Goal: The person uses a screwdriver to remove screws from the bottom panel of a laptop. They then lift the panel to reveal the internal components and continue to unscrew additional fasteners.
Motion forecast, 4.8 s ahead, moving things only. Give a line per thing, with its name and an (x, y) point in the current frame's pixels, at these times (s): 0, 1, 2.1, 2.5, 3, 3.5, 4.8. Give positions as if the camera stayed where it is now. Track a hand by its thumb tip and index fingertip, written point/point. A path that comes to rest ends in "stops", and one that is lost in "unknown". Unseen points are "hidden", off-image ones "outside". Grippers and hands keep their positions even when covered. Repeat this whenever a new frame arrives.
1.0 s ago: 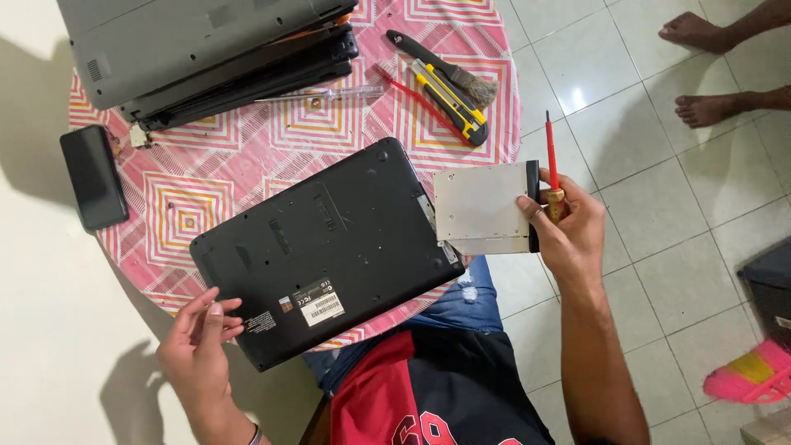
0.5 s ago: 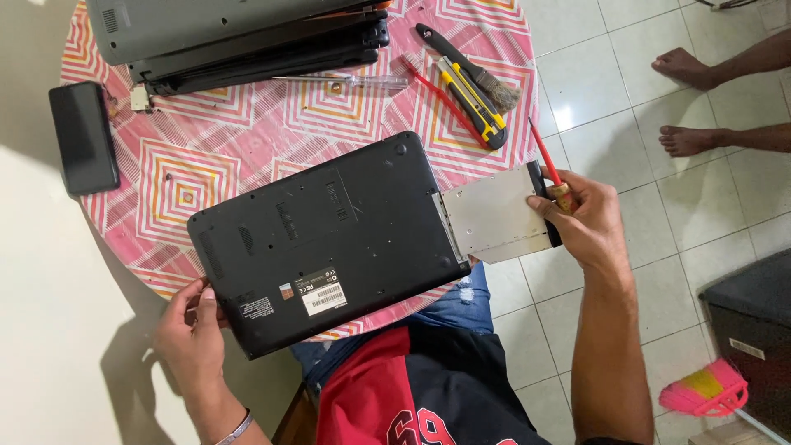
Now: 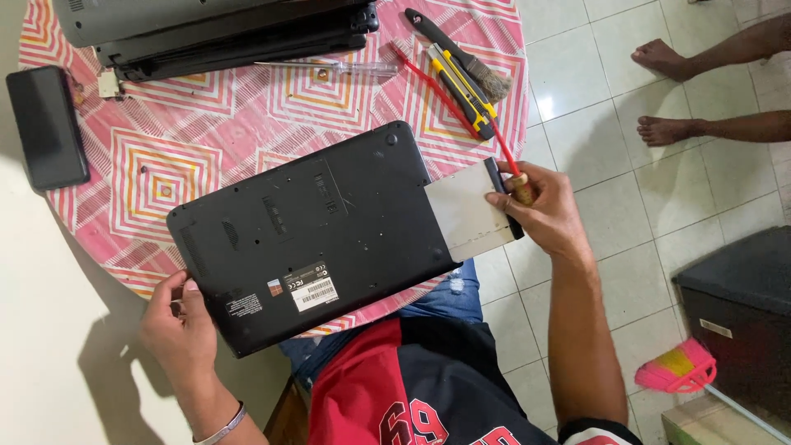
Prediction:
red screwdriver with amber handle: (515, 173) (421, 181) (369, 161) (368, 162) (367, 159) (295, 162) (214, 155)
left hand: (189, 285)/(186, 275) (185, 262)/(169, 244) (257, 247)/(274, 168) (259, 250)/(260, 174) (272, 243)/(258, 172) (256, 171)/(244, 146) (268, 171)/(266, 156)
right hand: (488, 193)/(494, 172) (412, 195)/(410, 175) (361, 179)/(364, 168) (359, 176)/(361, 168) (356, 173)/(359, 165) (297, 168)/(295, 143) (225, 163)/(200, 145)

